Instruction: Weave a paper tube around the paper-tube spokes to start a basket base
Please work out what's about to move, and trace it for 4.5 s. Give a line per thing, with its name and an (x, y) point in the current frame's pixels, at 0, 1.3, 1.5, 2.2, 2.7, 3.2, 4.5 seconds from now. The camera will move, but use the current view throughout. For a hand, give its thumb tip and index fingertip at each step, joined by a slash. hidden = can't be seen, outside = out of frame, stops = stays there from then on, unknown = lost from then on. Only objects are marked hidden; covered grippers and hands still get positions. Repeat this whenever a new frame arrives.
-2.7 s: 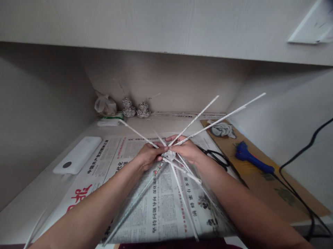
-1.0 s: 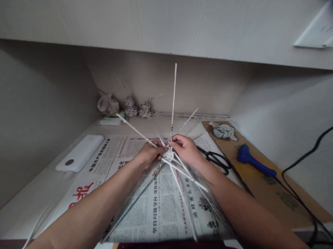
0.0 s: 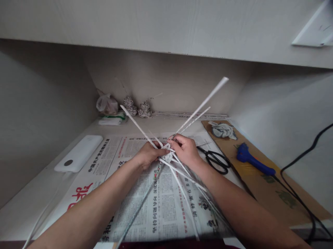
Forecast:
woven paper-tube basket base with spokes: (167, 154) (162, 148) (162, 145) (163, 146) (163, 144) (164, 147) (169, 149)
left hand: (172, 151)/(170, 148) (165, 142)/(164, 142) (165, 139)/(162, 142) (164, 140)/(161, 142) (164, 137)/(163, 141) (167, 139)/(165, 142) (170, 143)/(170, 144)

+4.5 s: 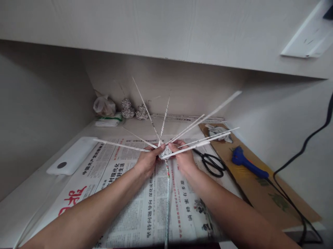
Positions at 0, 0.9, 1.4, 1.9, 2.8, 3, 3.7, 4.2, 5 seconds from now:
left hand: (167, 145)/(166, 147) (168, 145)/(166, 149) (246, 236)/(238, 194) unknown
right hand: (169, 143)/(172, 142) (173, 144)/(174, 147) (174, 144)/(173, 147) (172, 145)/(172, 149) (168, 147)/(169, 149) (169, 147)/(170, 150) (170, 145)/(171, 148) (170, 145)/(171, 147) (170, 145)/(172, 149)

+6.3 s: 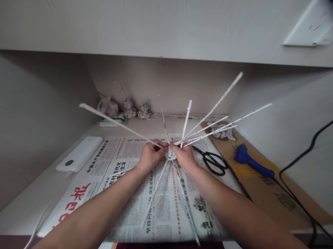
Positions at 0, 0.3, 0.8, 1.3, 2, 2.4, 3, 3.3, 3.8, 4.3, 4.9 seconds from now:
left hand: (168, 148)/(168, 147) (168, 145)/(165, 144) (169, 148)/(166, 146) (170, 146)/(165, 148) (168, 147)/(165, 148) (167, 145)/(163, 146) (168, 145)/(164, 146) (170, 147)/(165, 148) (140, 122)/(141, 118) (146, 109)/(146, 103) (147, 107)/(140, 104)
right hand: (170, 144)/(169, 145) (171, 146)/(168, 144) (168, 146)/(168, 147) (168, 149)/(167, 148) (169, 149)/(170, 148) (167, 146)/(170, 146) (169, 142)/(172, 144) (168, 143)/(169, 146) (174, 140)/(174, 144) stops

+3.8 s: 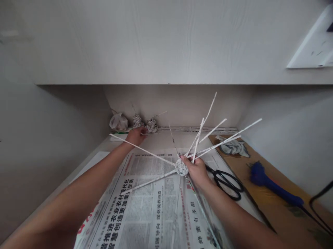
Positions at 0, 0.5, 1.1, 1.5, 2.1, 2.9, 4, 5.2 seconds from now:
woven paper-tube basket base with spokes: (182, 167) (181, 167) (181, 166) (181, 165) (179, 174) (178, 174) (175, 170) (175, 173)
left hand: (148, 138)/(149, 133) (154, 124)/(154, 117) (155, 122)/(148, 119) (152, 133)/(152, 130) (181, 167)/(182, 160) (176, 166)/(172, 166) (174, 164)/(173, 161) (175, 164)/(173, 163)
right hand: (182, 157)/(182, 161) (181, 156)/(182, 160) (182, 155)/(182, 158) (182, 155)/(182, 158) (179, 160)/(177, 161) (176, 162)/(175, 163) (177, 162)/(178, 162) (175, 163)/(179, 162)

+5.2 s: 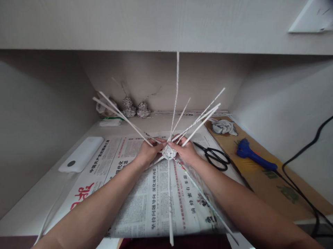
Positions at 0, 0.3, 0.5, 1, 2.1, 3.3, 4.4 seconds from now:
right hand: (169, 143)/(172, 142) (170, 143)/(173, 143) (169, 143)/(172, 143) (169, 143)/(170, 142) (166, 147)/(171, 150) stops

